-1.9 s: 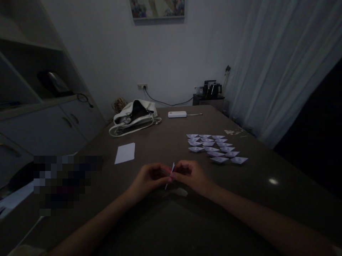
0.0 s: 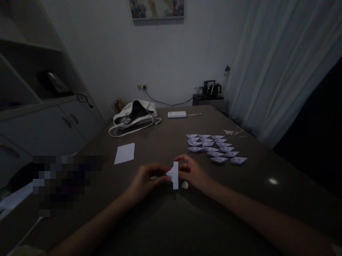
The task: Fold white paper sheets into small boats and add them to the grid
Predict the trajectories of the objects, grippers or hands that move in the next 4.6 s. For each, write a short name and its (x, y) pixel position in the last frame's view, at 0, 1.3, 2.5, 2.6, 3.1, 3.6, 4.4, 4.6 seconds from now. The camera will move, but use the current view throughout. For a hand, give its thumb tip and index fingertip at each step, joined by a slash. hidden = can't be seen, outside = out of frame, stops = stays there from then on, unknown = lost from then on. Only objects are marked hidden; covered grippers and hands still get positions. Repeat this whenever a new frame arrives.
left hand: (171, 179)/(172, 171) (172, 176)/(170, 177) (169, 177)/(169, 176) (169, 177)/(170, 177) (169, 174)/(169, 175) (169, 173)/(170, 176) (171, 175)/(170, 178) (172, 180)/(173, 172)
right hand: (174, 174)/(175, 162) (172, 171)/(171, 171) (172, 175)/(179, 178) (173, 176)/(180, 179) (172, 173)/(171, 176) (172, 173)/(172, 172) (171, 170)/(171, 175) (176, 165)/(175, 168)

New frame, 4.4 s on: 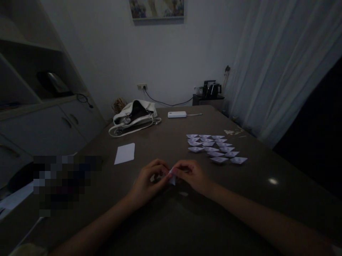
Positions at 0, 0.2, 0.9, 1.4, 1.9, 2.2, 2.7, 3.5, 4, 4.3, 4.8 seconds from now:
small partly folded white paper: (172, 177) (173, 174) (170, 179) (170, 181) (169, 183) (169, 183) (171, 180) (170, 183) (169, 181) (171, 176) (171, 175)
left hand: (171, 175)/(170, 178) (172, 180)/(174, 172) (171, 179)/(168, 180) (172, 176)/(171, 183) (172, 176)/(168, 184) (169, 178)/(170, 180) (170, 174)/(169, 178) (171, 174)/(168, 177) (169, 170)/(166, 174) (173, 174)/(173, 171) (171, 174)/(170, 170)
right hand: (171, 170)/(172, 175) (176, 165)/(175, 168) (173, 179)/(172, 175) (170, 182)/(172, 174) (170, 179)/(171, 179) (170, 179)/(171, 179) (168, 176)/(172, 177) (169, 179)/(171, 178) (169, 178)/(171, 176) (170, 175)/(172, 175) (171, 174)/(173, 168)

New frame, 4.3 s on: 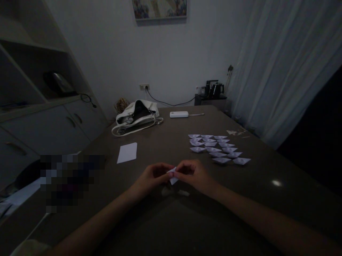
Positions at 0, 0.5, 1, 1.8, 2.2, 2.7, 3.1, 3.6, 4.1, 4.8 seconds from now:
left hand: (175, 174)/(175, 170) (174, 173)/(172, 169) (173, 174)/(173, 170) (172, 170)/(171, 176) (171, 169)/(171, 172) (171, 170)/(170, 180) (171, 173)/(168, 184) (170, 172)/(170, 173) (169, 169)/(168, 169) (168, 184)/(171, 185)
right hand: (172, 175)/(174, 174) (173, 173)/(175, 168) (173, 175)/(177, 178) (171, 178)/(177, 186) (170, 179)/(172, 186) (171, 180)/(176, 186) (173, 172)/(173, 173) (174, 172)/(176, 173) (176, 169)/(177, 171) (177, 182)/(175, 179)

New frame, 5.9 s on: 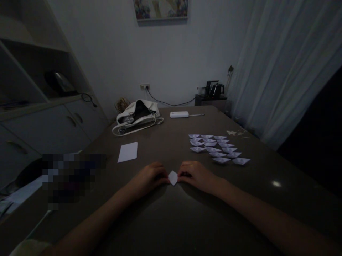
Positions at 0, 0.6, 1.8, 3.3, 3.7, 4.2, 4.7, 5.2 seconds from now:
left hand: (169, 181)/(167, 180) (169, 176)/(166, 179) (168, 175)/(165, 178) (163, 178)/(172, 178) (161, 180)/(168, 181) (168, 185)/(169, 184) (160, 182)/(162, 187) (159, 182)/(165, 186)
right hand: (178, 180)/(178, 179) (178, 174)/(179, 176) (179, 175)/(180, 176) (179, 176)/(178, 174) (181, 175)/(176, 176) (181, 178)/(178, 182) (184, 174)/(177, 179) (188, 171)/(178, 176)

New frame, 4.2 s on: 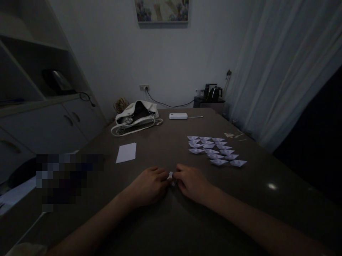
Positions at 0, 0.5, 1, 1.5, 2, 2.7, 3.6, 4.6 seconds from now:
left hand: (166, 187)/(168, 185) (159, 183)/(161, 188) (157, 183)/(163, 187) (163, 184)/(163, 184) (170, 180)/(164, 179) (168, 175)/(167, 174) (168, 172)/(167, 172) (170, 173)/(170, 176)
right hand: (179, 179)/(176, 183) (182, 176)/(175, 180) (186, 173)/(177, 177) (176, 178)/(176, 176) (176, 175)/(177, 174) (173, 174)/(174, 172) (173, 174)/(176, 173) (172, 174)/(175, 169)

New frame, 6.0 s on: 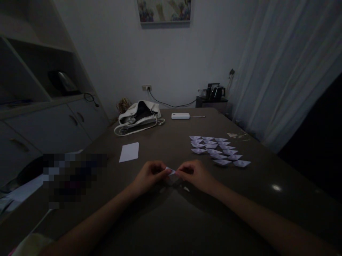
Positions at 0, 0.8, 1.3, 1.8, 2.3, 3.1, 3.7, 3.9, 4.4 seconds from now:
left hand: (172, 171)/(169, 176) (174, 173)/(171, 177) (172, 170)/(166, 180) (172, 169)/(167, 179) (173, 176)/(175, 170) (175, 175)/(175, 172) (173, 173)/(176, 172) (173, 173)/(175, 173) (173, 173)/(174, 174)

